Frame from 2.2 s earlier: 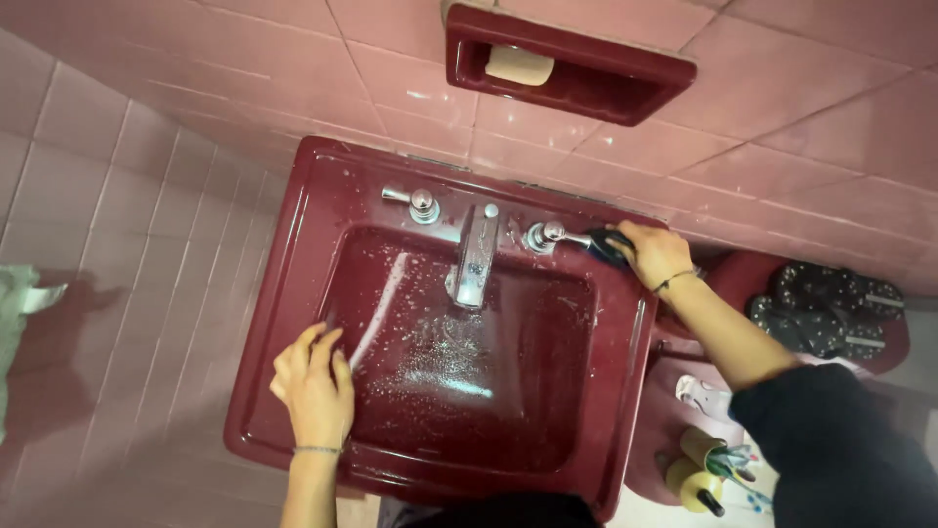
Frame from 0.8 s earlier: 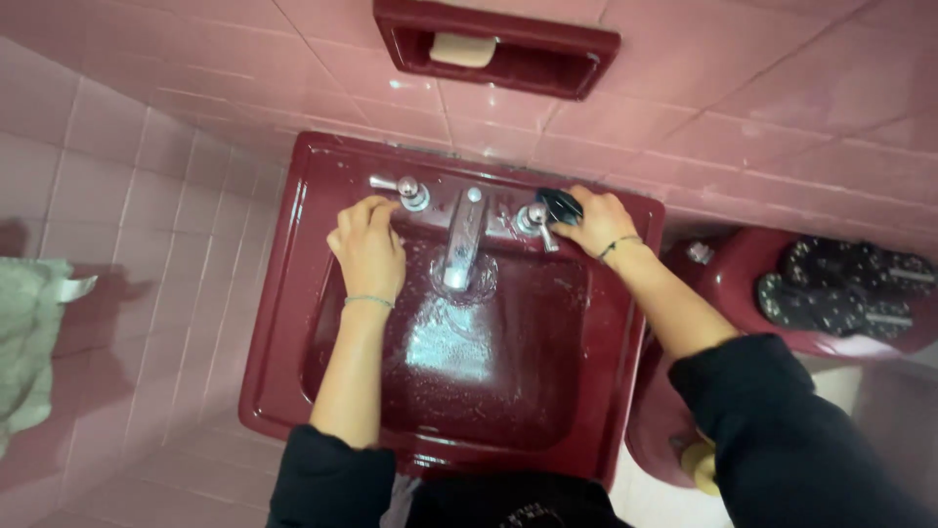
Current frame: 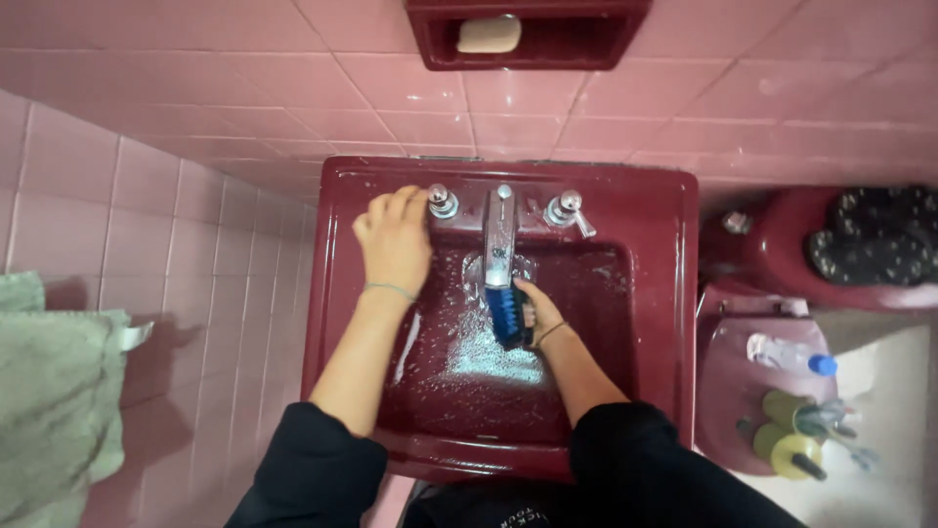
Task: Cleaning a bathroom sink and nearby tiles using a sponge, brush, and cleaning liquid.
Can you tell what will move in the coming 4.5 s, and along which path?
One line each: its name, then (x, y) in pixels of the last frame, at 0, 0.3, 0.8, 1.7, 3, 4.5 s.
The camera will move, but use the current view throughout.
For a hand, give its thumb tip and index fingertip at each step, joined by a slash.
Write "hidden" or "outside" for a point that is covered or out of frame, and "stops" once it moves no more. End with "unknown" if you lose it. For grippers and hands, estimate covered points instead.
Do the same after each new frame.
black scrub brush with blue bristles: (507, 315) (527, 335) (645, 223) (630, 189) (606, 182) (563, 159)
left hand: (419, 221)/(423, 191) (589, 233)/(582, 233) (576, 193)/(560, 172) (484, 318)/(483, 304) (414, 333)/(411, 315) (316, 324)/(318, 309)
right hand: (521, 279)/(535, 303) (521, 302)/(531, 310) (629, 234)/(651, 209) (636, 212)/(611, 180) (613, 200)/(608, 164) (542, 187)/(539, 180)

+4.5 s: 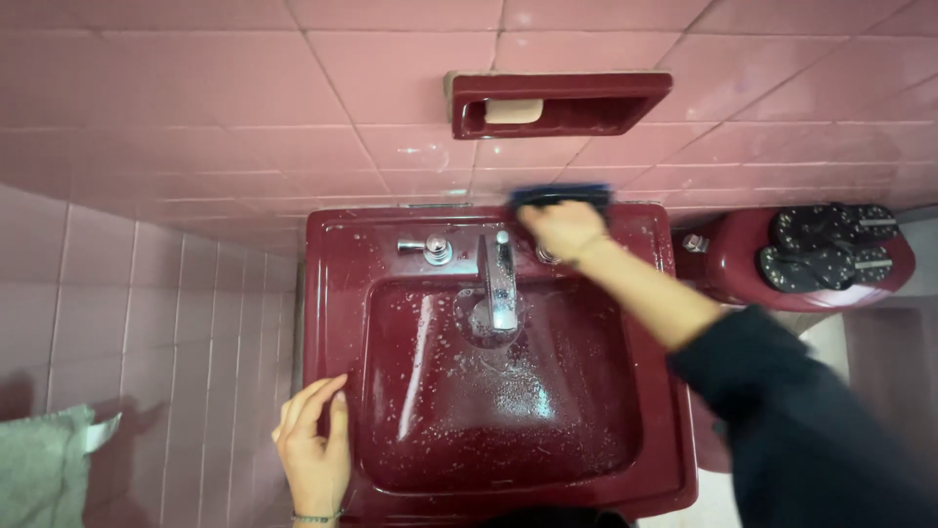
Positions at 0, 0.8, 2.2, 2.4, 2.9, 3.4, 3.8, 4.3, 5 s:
black scrub brush with blue bristles: (560, 198) (560, 167) (570, 179) (554, 181) (556, 196) (548, 184) (590, 176) (733, 178) (754, 140)
left hand: (342, 394)/(342, 377) (339, 393)/(339, 376) (299, 424)/(297, 408) (288, 431)/(285, 415) (270, 438)/(266, 423) (264, 429)/(261, 413) (267, 434)/(264, 415) (329, 435)/(328, 417) (335, 455)/(333, 437)
right hand: (543, 226)/(537, 219) (532, 207)/(530, 196) (567, 175)/(555, 211) (561, 180)/(551, 218) (564, 178)/(552, 218) (558, 171)/(541, 213) (592, 176)/(586, 217) (677, 184)/(684, 208) (797, 132)/(751, 191)

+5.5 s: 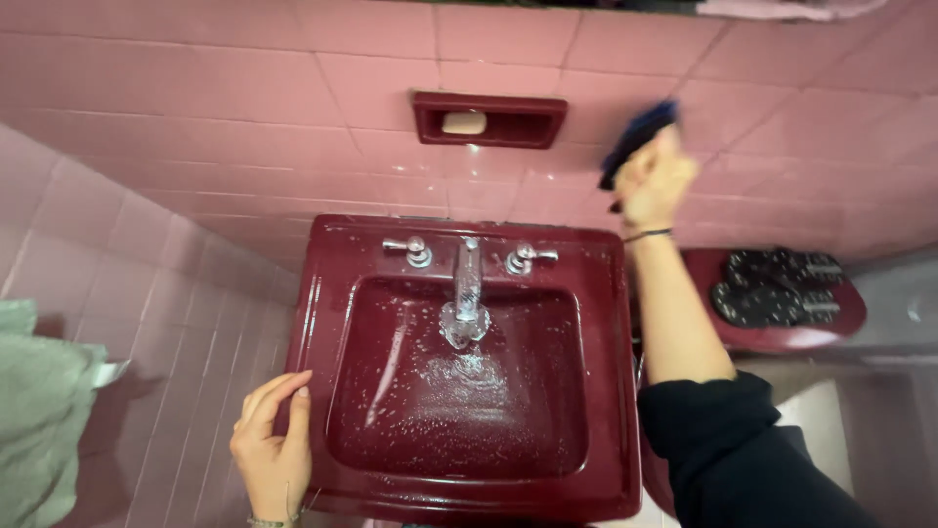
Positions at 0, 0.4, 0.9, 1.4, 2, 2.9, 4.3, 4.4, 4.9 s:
black scrub brush with blue bristles: (639, 141) (559, 184) (483, 141) (338, 119) (339, 110) (349, 173) (357, 212) (369, 213) (446, 212)
left hand: (300, 388)/(300, 374) (285, 403)/(285, 389) (167, 385)/(170, 370) (110, 374)/(112, 358) (72, 383)/(75, 366) (52, 387)/(52, 371) (127, 398)/(128, 385) (133, 398)/(135, 383) (175, 419)/(175, 407)
right hand: (671, 131)/(649, 182) (562, 180)/(557, 219) (440, 149)/(461, 173) (316, 126)/(321, 159) (327, 113)/(329, 156) (301, 188)/(330, 203) (354, 224)/(361, 210) (366, 220)/(373, 208) (446, 221)/(446, 207)

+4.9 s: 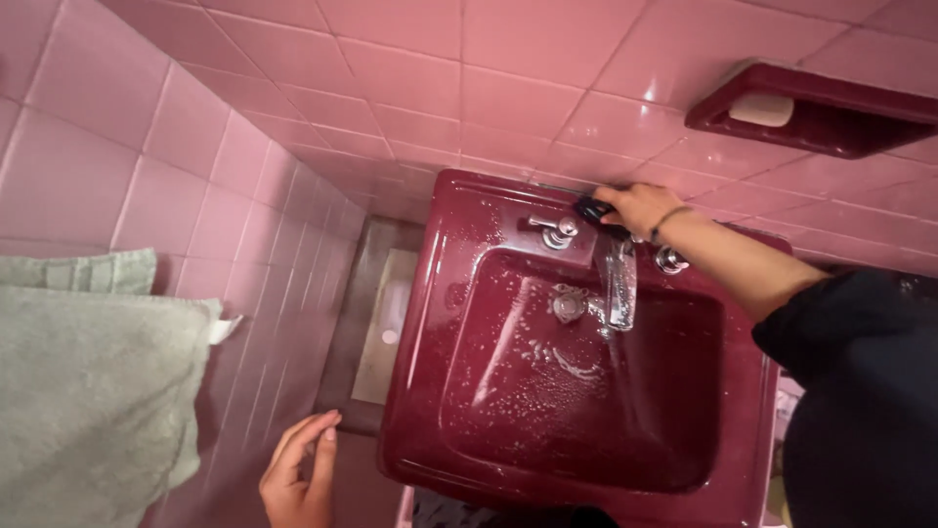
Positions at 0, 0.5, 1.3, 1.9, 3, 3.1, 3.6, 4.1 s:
black scrub brush with blue bristles: (598, 210) (637, 215) (543, 200) (508, 178) (564, 205) (587, 210) (648, 220) (722, 230)
left hand: (330, 429)/(329, 417) (569, 341)/(571, 316) (479, 372)/(483, 353) (414, 357)/(420, 338) (402, 347)/(406, 332) (410, 349)/(412, 334) (459, 380)/(459, 363) (511, 399)/(512, 379)
right hand: (598, 221)/(596, 202) (668, 225)/(643, 199) (578, 198)/(545, 178) (518, 195)/(481, 172) (572, 216)/(553, 191) (591, 220)/(572, 197) (649, 224)/(630, 212) (714, 228)/(698, 222)

